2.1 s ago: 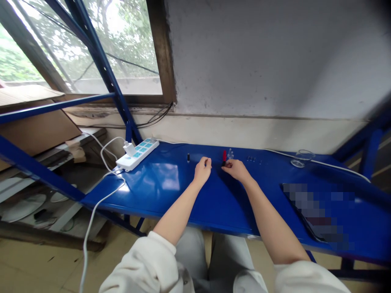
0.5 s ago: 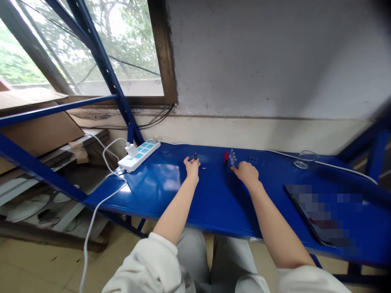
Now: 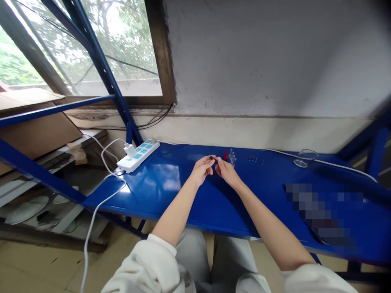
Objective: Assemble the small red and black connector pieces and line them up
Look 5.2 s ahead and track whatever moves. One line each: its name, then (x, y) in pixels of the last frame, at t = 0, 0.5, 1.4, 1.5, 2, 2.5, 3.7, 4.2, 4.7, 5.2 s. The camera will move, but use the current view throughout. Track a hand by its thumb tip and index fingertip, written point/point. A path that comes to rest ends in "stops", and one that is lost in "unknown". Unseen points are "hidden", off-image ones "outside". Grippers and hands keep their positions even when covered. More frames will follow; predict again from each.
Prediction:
left hand: (215, 161)/(215, 157) (214, 158)/(214, 157) (212, 157)/(212, 155) (212, 157)/(212, 154) (207, 154)/(207, 159) (216, 159)/(215, 159) (226, 168)/(228, 165) (215, 160)/(214, 159) (218, 164)/(220, 158) (218, 164)/(219, 162)
right hand: (219, 158)/(216, 170) (218, 158)/(216, 166) (218, 160)/(218, 164) (219, 159)/(217, 164) (216, 161)/(215, 161) (229, 170)/(229, 169) (233, 168)/(234, 168) (222, 170)/(225, 171) stops

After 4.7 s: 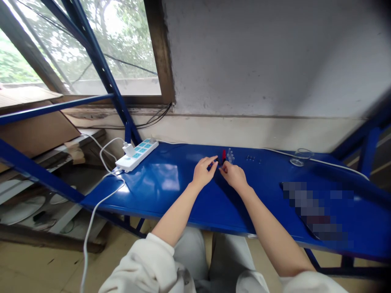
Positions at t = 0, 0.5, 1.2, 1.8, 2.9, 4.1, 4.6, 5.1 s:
black connector sleeve: (214, 161) (214, 162) (212, 161) (190, 158) stops
left hand: (217, 163)/(219, 157) (217, 162)/(218, 161) (216, 165)/(214, 167) (191, 162)/(190, 162) (223, 168)/(227, 157) (217, 161)/(219, 158) (222, 165)/(225, 160) (222, 162)/(222, 162)
right hand: (222, 169)/(223, 169) (219, 168)/(221, 169) (217, 168)/(218, 167) (231, 160)/(229, 158) (231, 166)/(233, 165) (225, 169)/(226, 170) (225, 166)/(226, 168) (222, 167)/(223, 167)

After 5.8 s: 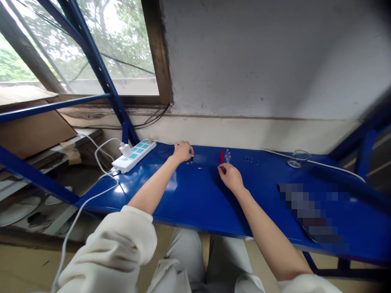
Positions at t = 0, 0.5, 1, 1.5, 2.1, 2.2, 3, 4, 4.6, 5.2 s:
red connector sleeve: (222, 160) (222, 160) (222, 160) (222, 160) (219, 163) (217, 162) (211, 161) (218, 163) (210, 153) (197, 159)
left hand: (192, 156)/(193, 155) (192, 156)/(192, 156) (191, 156)/(191, 156) (214, 162)/(221, 153) (218, 163)/(218, 163) (216, 163)/(216, 163) (208, 161)/(206, 162) (214, 163)/(214, 163) (208, 150)/(209, 150) (196, 154)/(196, 155)
right hand: (220, 168)/(218, 168) (221, 167)/(219, 169) (226, 168)/(225, 169) (226, 170)/(226, 165) (222, 169)/(224, 163) (222, 168)/(224, 163) (227, 161)/(225, 160) (224, 162)/(223, 159) (223, 169)/(222, 157) (222, 168)/(220, 160)

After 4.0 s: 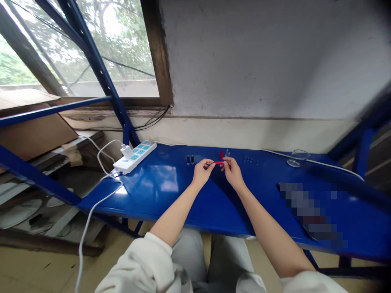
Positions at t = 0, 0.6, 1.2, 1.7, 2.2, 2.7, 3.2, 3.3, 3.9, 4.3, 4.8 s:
red connector sleeve: (219, 163) (211, 154) (198, 159) stops
red connector sleeve: (222, 156) (222, 156) (222, 156) (222, 156) (222, 156) (222, 156) (222, 156) (222, 156) (217, 164) (214, 162) (212, 161)
left hand: (214, 164)/(214, 163) (209, 151)/(209, 151) (196, 154)/(197, 156) (197, 155)/(197, 156) (197, 156)/(197, 156) (210, 152)/(212, 149) (217, 164)/(224, 154) (218, 162)/(223, 155) (214, 164)/(216, 163) (210, 163)/(210, 162) (208, 163)/(206, 162)

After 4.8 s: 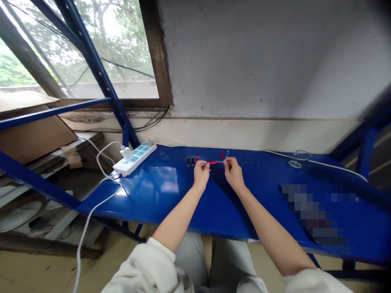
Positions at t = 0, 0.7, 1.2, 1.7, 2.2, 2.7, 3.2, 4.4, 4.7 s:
red connector sleeve: (213, 163) (211, 162) (215, 162) (217, 166) (203, 161) stops
red connector sleeve: (222, 156) (222, 156) (222, 156) (222, 156) (222, 156) (222, 156) (223, 155) (220, 167) (220, 166)
left hand: (208, 164)/(207, 163) (207, 163)/(207, 162) (211, 160)/(211, 160) (201, 156)/(201, 156) (191, 156)/(192, 159) (198, 157)/(200, 160) (216, 167)/(216, 171) (217, 167)/(218, 164) (217, 166)/(218, 163)
right hand: (226, 161)/(224, 161) (226, 161)/(226, 162) (219, 164)/(218, 163) (215, 168)/(216, 169) (203, 165)/(204, 165) (217, 162)/(221, 167) (219, 157)/(223, 158) (222, 168)/(221, 171) (222, 167)/(222, 171)

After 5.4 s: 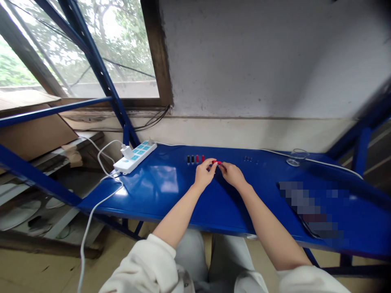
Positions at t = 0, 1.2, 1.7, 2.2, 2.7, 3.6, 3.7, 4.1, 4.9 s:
red connector sleeve: (219, 163) (219, 161) (211, 158) (211, 159) (211, 159) (211, 159) (211, 159) (210, 160) (216, 161)
left hand: (216, 163)/(216, 161) (212, 164)/(214, 162) (213, 163)/(215, 165) (214, 164)/(216, 165) (219, 170)/(221, 173) (204, 160)/(206, 162) (202, 159)/(203, 161) (204, 158)/(203, 159) (214, 161)/(213, 161)
right hand: (221, 167)/(221, 170) (217, 164)/(218, 163) (212, 164)/(211, 165) (217, 165)/(217, 162) (260, 170)/(274, 162) (216, 164)/(216, 161) (213, 166)/(214, 162) (209, 164)/(210, 165) (224, 157)/(219, 165)

